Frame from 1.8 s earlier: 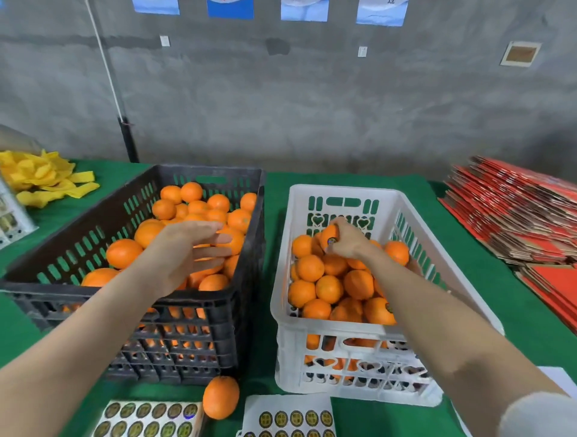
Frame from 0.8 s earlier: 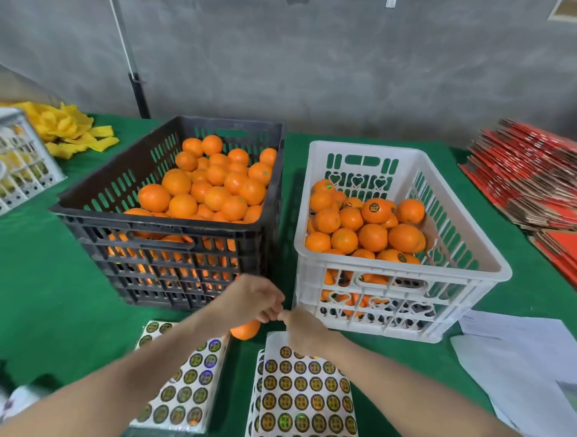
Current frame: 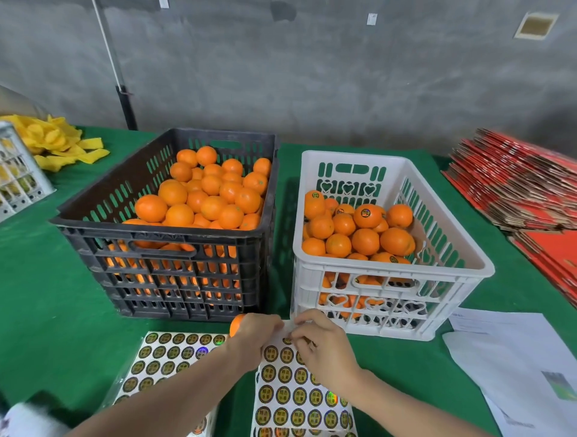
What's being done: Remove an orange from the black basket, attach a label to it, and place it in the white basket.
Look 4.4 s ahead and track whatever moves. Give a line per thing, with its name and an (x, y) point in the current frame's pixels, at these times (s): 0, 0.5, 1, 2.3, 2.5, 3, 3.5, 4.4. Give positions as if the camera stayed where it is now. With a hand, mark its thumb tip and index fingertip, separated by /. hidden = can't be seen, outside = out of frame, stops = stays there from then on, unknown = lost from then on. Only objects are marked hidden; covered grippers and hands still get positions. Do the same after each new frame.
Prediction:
orange: hidden hidden (167, 188) (267, 192) (282, 201) (298, 217) (316, 233) hidden
sheet of round stickers: (299, 383) (324, 369) (324, 369) (324, 369) (324, 369) (324, 369) (324, 369) (325, 399)
round gold sticker: (288, 340) (276, 278) (220, 177) (282, 193) (294, 202) (310, 214) (321, 232) hidden
left hand: (281, 327)/(281, 331) (261, 278)/(265, 277) (164, 208)/(163, 208) (271, 178)/(279, 173) (286, 184)/(296, 184) (310, 201)/(313, 200) (322, 219)/(327, 223) (308, 355)/(289, 362)
right hand: (295, 337)/(288, 335) (285, 303)/(272, 278) (236, 198)/(221, 175) (283, 188)/(284, 193) (295, 196)/(297, 200) (305, 205)/(311, 208) (332, 203)/(331, 179) (342, 202)/(344, 183)

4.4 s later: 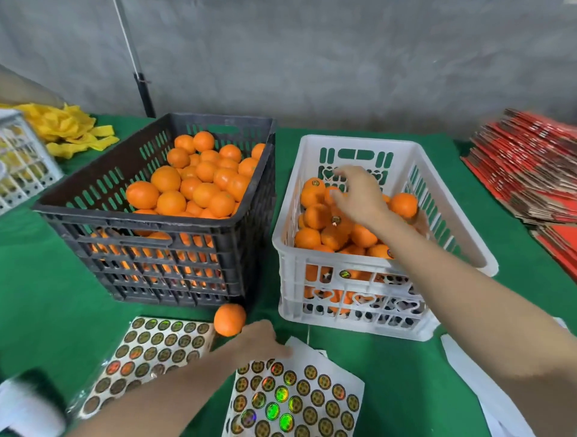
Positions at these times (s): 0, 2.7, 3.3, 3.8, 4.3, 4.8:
orange: hidden (192, 218) (214, 151) (259, 179) (272, 197) (281, 211)
sheet of round stickers: (305, 395) (249, 338) stops
round gold sticker: hidden (219, 163) (227, 170) (271, 177) (282, 193) (286, 217)
left hand: (291, 349)/(270, 355) (189, 231)/(200, 207) (204, 141)/(229, 144) (258, 163)/(275, 167) (274, 181)/(286, 187) (285, 199)/(303, 201)
right hand: (332, 190)/(335, 170) (231, 188)/(220, 162) (228, 163)/(226, 168) (271, 168)/(268, 176) (276, 183)/(284, 190) (261, 233)/(276, 173)

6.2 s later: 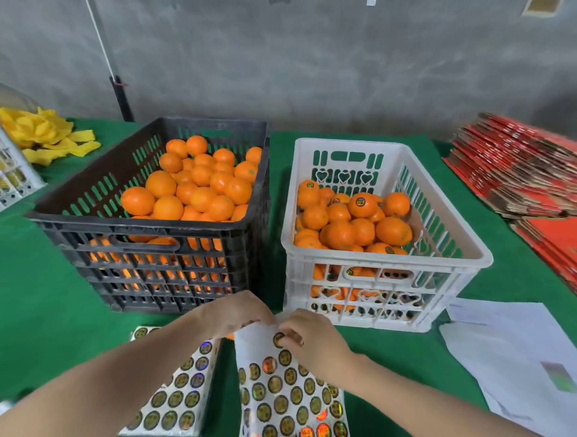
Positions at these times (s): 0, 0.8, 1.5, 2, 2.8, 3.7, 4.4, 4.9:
orange: hidden hidden (218, 206) (220, 172) (264, 177) (338, 187) (328, 190) (328, 190)
sheet of round stickers: (287, 386) (285, 378) (302, 335) (302, 335) (302, 335) (302, 335) (289, 393) (289, 399)
round gold sticker: (279, 340) (257, 247) (237, 167) (238, 166) (274, 176) hidden hidden hidden
left hand: (271, 326)/(270, 330) (286, 327)/(287, 332) (227, 203)/(220, 192) (226, 164)/(227, 169) (267, 151)/(281, 163) (279, 263)/(291, 279) (301, 349)/(292, 346) (295, 336)/(292, 342)
right hand: (278, 330)/(279, 330) (290, 310)/(282, 292) (242, 193)/(237, 165) (236, 181)/(237, 166) (274, 168)/(274, 174) (332, 192)/(341, 178) (290, 285)/(282, 285) (304, 359)/(303, 340)

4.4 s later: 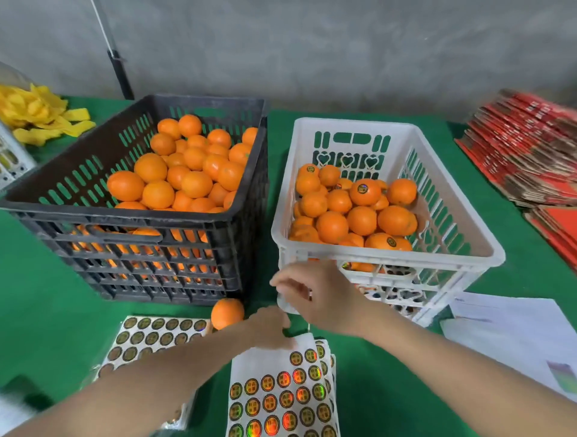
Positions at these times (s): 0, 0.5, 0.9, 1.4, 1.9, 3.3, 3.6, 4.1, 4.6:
orange: (125, 186) (125, 186) (125, 186) (125, 186) (125, 186) (188, 141) (222, 147) (247, 166) (258, 202)
sheet of round stickers: (279, 389) (279, 396) (271, 380) (252, 371) (268, 372) hidden hidden (229, 329) (229, 329)
round gold sticker: hidden hidden (288, 333) (277, 338) hidden (219, 151) (248, 145) (253, 165) (259, 216)
left hand: (294, 343)/(285, 339) (288, 330)/(285, 335) (284, 314)/(280, 318) (271, 316)/(271, 321) (282, 314)/(279, 311) (178, 125)/(208, 137) (209, 117)/(253, 143) (238, 123)/(275, 181) (258, 171)/(283, 214)
right hand: (279, 282)/(271, 282) (297, 354)/(296, 334) (288, 341)/(284, 332) (274, 347)/(275, 344) (276, 319)/(263, 299) (224, 147)/(218, 150) (252, 139)/(247, 143) (256, 159)/(255, 164) (254, 205)/(267, 112)

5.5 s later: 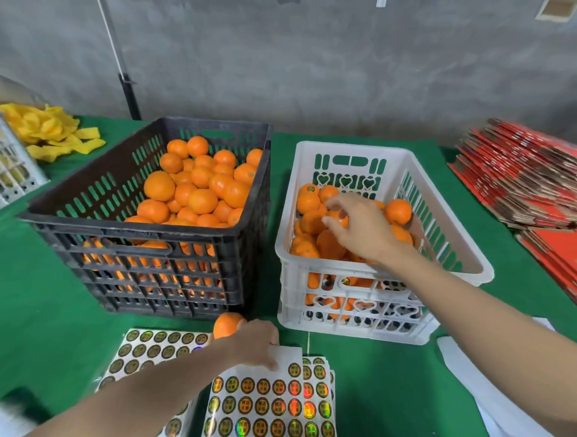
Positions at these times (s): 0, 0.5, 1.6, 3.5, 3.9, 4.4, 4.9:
orange: (337, 240) (363, 247) stops
orange: hidden hidden hidden (254, 176) (269, 188) (282, 200) (369, 176)
sheet of round stickers: (257, 396) (267, 379) (221, 386) hidden hidden hidden (253, 354)
round gold sticker: (337, 248) (363, 254) stops
round gold sticker: (295, 369) (285, 327) (261, 267) (276, 182) (287, 193) (291, 206) hidden
left hand: (278, 365)/(274, 344) (264, 340)/(265, 339) (274, 350)/(274, 329) (234, 147)/(266, 161) (263, 168)/(290, 172) (279, 172)/(301, 178) (255, 152)/(275, 175)
right hand: (324, 218)/(325, 204) (276, 329)/(271, 320) (253, 270)/(252, 269) (266, 166)/(267, 171) (279, 180)/(281, 186) (283, 190)/(295, 108) (357, 177)/(369, 158)

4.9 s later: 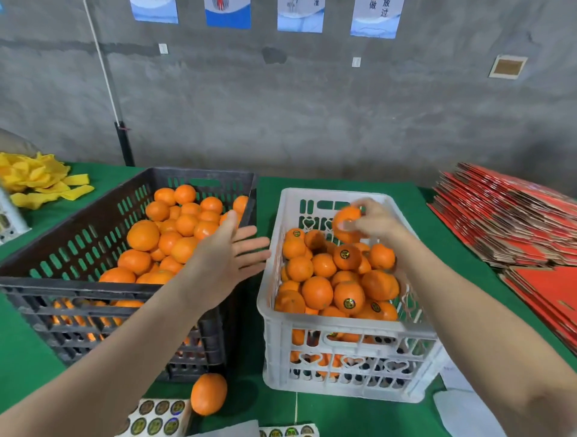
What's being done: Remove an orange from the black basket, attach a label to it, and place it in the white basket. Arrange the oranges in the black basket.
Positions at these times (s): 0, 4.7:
left hand: (236, 209)/(256, 228) (157, 215)/(174, 202)
right hand: (337, 226)/(348, 207) (170, 202)/(173, 186)

